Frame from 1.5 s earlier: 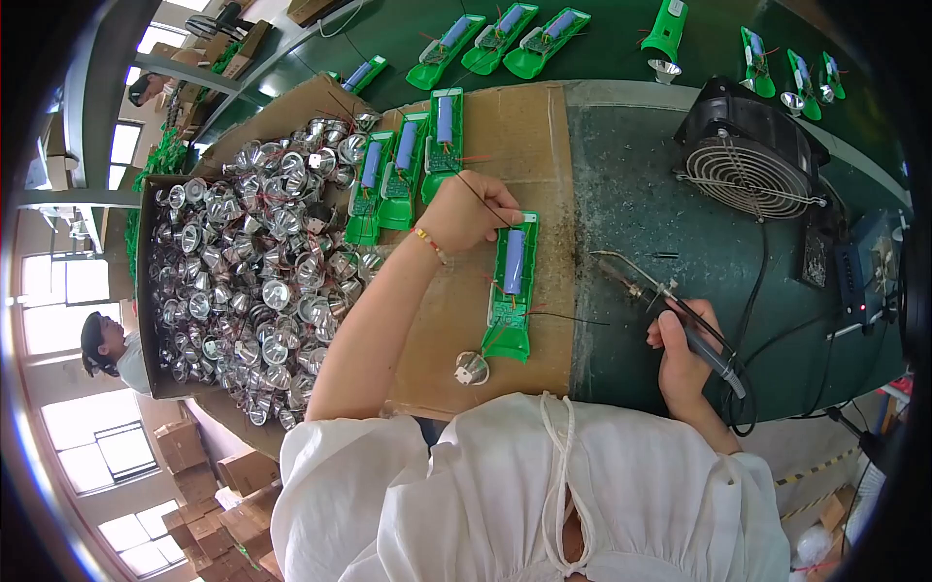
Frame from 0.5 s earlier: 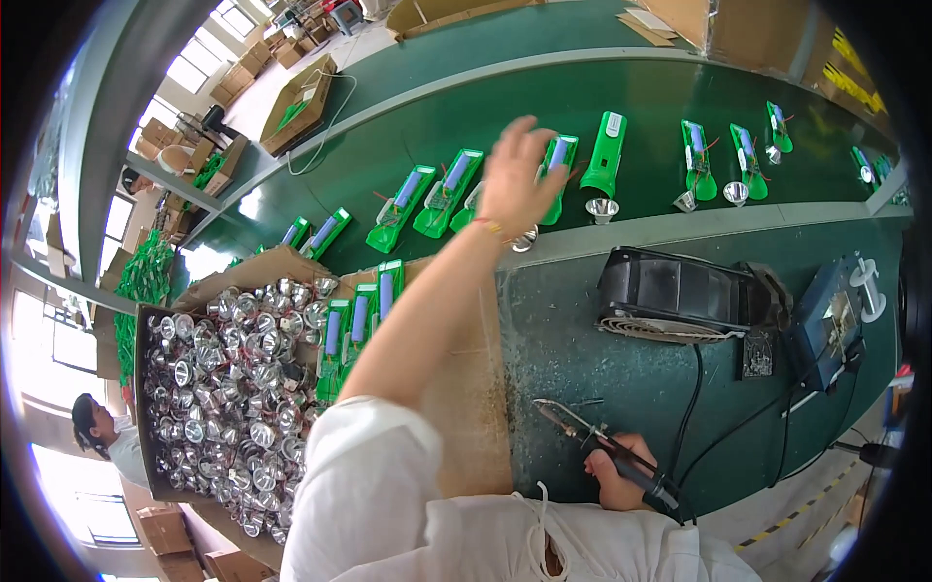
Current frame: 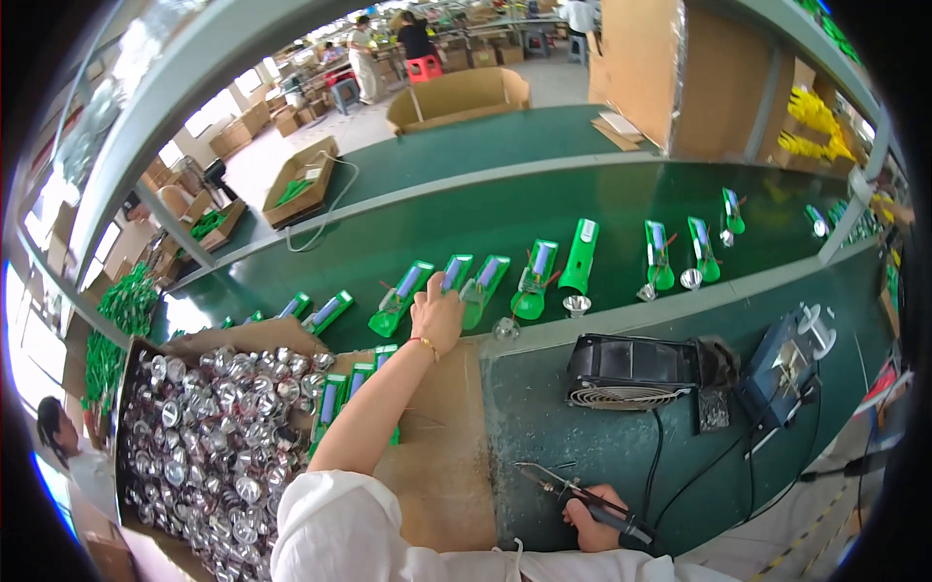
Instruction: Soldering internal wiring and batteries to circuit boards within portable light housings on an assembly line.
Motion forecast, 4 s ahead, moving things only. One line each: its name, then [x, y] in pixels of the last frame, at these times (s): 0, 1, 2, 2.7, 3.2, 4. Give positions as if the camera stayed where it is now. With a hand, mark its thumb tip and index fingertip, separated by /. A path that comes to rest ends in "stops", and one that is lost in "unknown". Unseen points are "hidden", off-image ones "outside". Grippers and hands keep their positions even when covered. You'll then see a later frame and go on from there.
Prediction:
soldering iron: [594, 503] [605, 483] [609, 486] [588, 533] [549, 545] [547, 540]
green light housing with battery: [451, 279] [440, 494] stops
silver reflector with wires: hidden hidden [401, 515] [439, 549] hidden hidden
left hand: [460, 305]/[454, 299] [433, 517]/[412, 505] [384, 527]/[370, 516] [419, 529]/[418, 525] [441, 524]/[438, 526] [442, 522]/[438, 524]
right hand: [569, 499]/[577, 496] [584, 475]/[588, 473] [590, 473]/[592, 472] [569, 528]/[573, 519] [520, 539]/[528, 531] [523, 533]/[530, 524]

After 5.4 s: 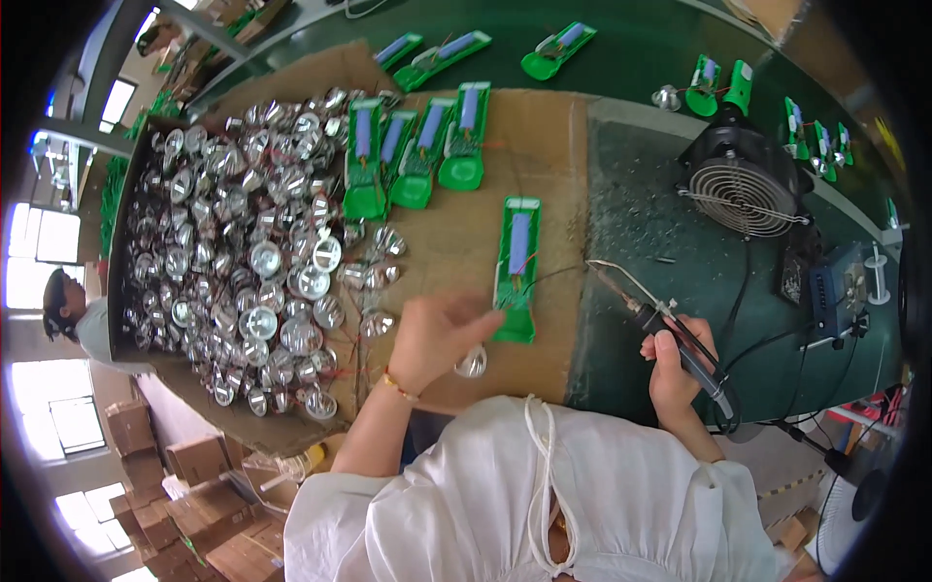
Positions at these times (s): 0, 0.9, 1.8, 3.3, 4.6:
soldering iron: [677, 346] [678, 323] [666, 359] [637, 349] [650, 340]
green light housing with battery: [558, 49] [547, 178] [531, 255] stops
left hand: [494, 313]/[486, 315] [547, 226]/[518, 200] [423, 284]/[425, 278] [512, 296]/[503, 302] [511, 287]/[497, 297]
right hand: [657, 329]/[665, 321] [665, 310]/[670, 306] [644, 340]/[651, 331] [608, 332]/[617, 326] [629, 320]/[633, 314]

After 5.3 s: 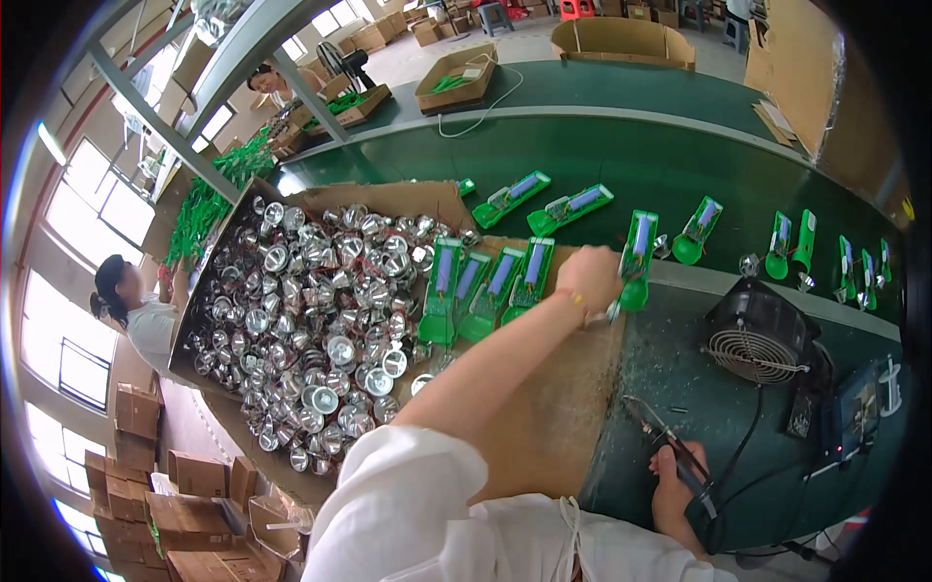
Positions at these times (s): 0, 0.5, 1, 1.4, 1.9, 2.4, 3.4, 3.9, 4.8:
soldering iron: [676, 454] [664, 446] [679, 438] [691, 450] [679, 483] [673, 482] [646, 497] [608, 489] [613, 488]
green light housing with battery: [636, 259] [652, 231] stops
green light housing with battery: [569, 210] [590, 195] [549, 366] [538, 403] stops
silver reflector with wires: [609, 310] [610, 248] stops
left hand: [612, 276]/[606, 281] [595, 216]/[592, 177] [553, 393]/[551, 347] [458, 415]/[431, 382] [461, 426]/[452, 406] [453, 437]/[432, 405] [494, 426]/[490, 428] [511, 427]/[505, 430] [513, 424]/[504, 427]
right hand: [664, 446]/[670, 446] [668, 451]/[654, 459] [672, 430]/[672, 430] [680, 433]/[680, 435] [665, 461]/[668, 457] [665, 465]/[668, 458] [621, 478]/[629, 471] [582, 474]/[594, 468] [586, 470]/[595, 464]

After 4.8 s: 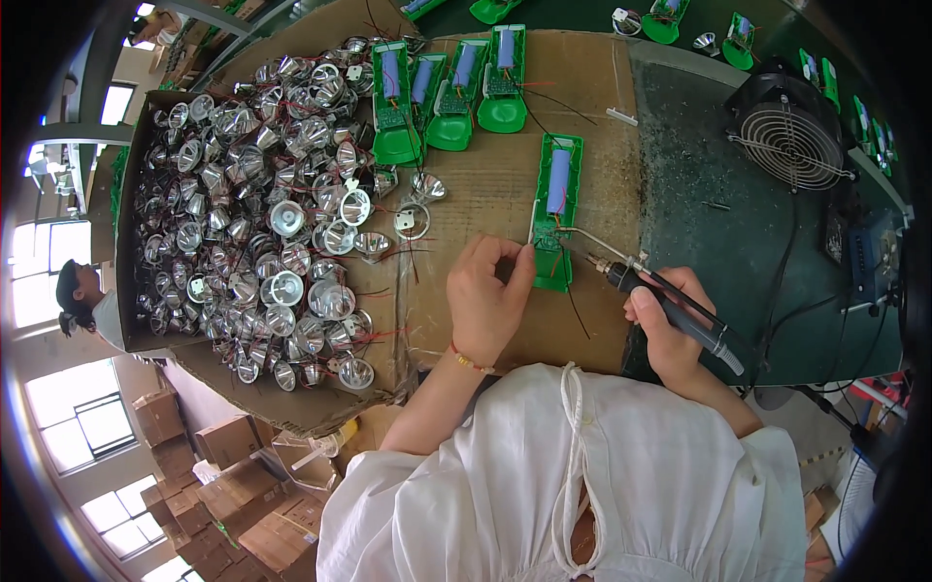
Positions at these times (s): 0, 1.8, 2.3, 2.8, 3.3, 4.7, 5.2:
soldering iron: [673, 311] [755, 276] [740, 271] [733, 269] [735, 270] [714, 281] [716, 275]
green light housing with battery: [555, 212] [555, 212] [555, 212] [555, 212] [555, 212] outside [673, 3]
green light housing with battery: [495, 7] [495, 7] [495, 7] [495, 7] [495, 7] [495, 7] [597, 5]
small white plastic piece: [622, 116] [622, 116] [593, 110] [548, 149] [559, 152] hidden hidden
left hand: [526, 246]/[515, 252] [560, 176]/[555, 145] [587, 109]/[585, 104] [539, 140]/[534, 141] [557, 142]/[548, 140] [639, 5]/outside [599, 32]/outside
right hand: [636, 290]/[643, 281] [736, 242]/[737, 241] [720, 239]/[724, 239] [709, 239]/[714, 235] [712, 239]/[715, 235] [687, 261]/[703, 255] [695, 254]/[702, 251]

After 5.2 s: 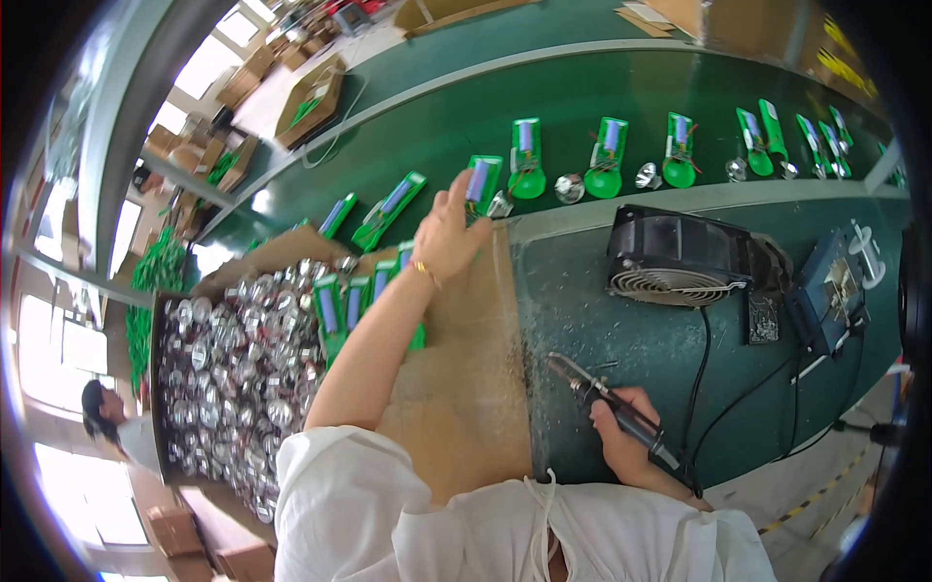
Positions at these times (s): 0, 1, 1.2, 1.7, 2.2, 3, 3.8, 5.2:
soldering iron: [623, 415] [625, 446] [614, 471] [583, 466] [578, 462] [600, 459] [575, 460] [646, 422]
green light housing with battery: [479, 189] [475, 394] stops
silver reflector with wires: hidden hidden hidden [464, 434] [466, 435] [485, 208] stops
left hand: [484, 220]/[468, 169] [381, 415]/[381, 412] [426, 443]/[424, 436] [468, 436]/[466, 438] [471, 436]/[468, 438] [393, 461]/[365, 431] [463, 429]/[457, 431] [474, 420]/[464, 427]
right hand: [598, 403]/[607, 397] [604, 432]/[608, 420] [588, 457]/[597, 443] [547, 454]/[559, 446] [546, 452]/[555, 442] [568, 445]/[577, 434] [540, 449]/[549, 440] [622, 405]/[627, 400]

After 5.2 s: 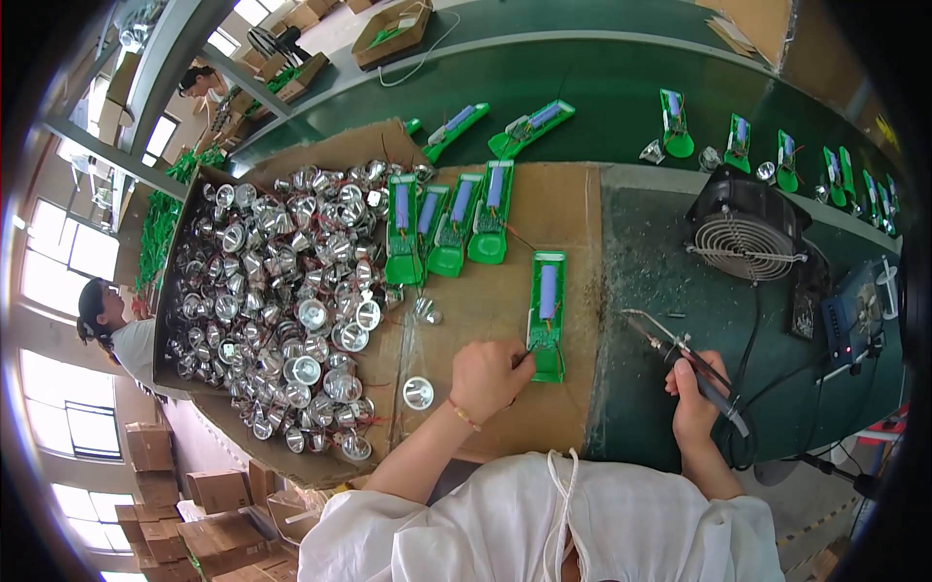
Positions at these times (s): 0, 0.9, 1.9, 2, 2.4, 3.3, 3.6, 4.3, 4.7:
soldering iron: [699, 380] [686, 382] [706, 376] [706, 385] [665, 436] [625, 423] [637, 423] stops
green light housing with battery: [546, 316] [633, 131] stops
green light housing with battery: [530, 128] [546, 124] [535, 355] stops
left hand: [532, 352]/[518, 360] [556, 128]/[528, 114] [403, 398]/[390, 377] [418, 407]/[420, 380] [489, 388]/[486, 379] [520, 377]/[512, 382] stops
right hand: [681, 358]/[683, 356] [657, 365]/[664, 362] [689, 353]/[689, 349] [688, 363]/[688, 357] [639, 418]/[646, 407] [594, 408]/[601, 403] [609, 407]/[615, 401] [603, 405]/[609, 401] [609, 411]/[616, 404]

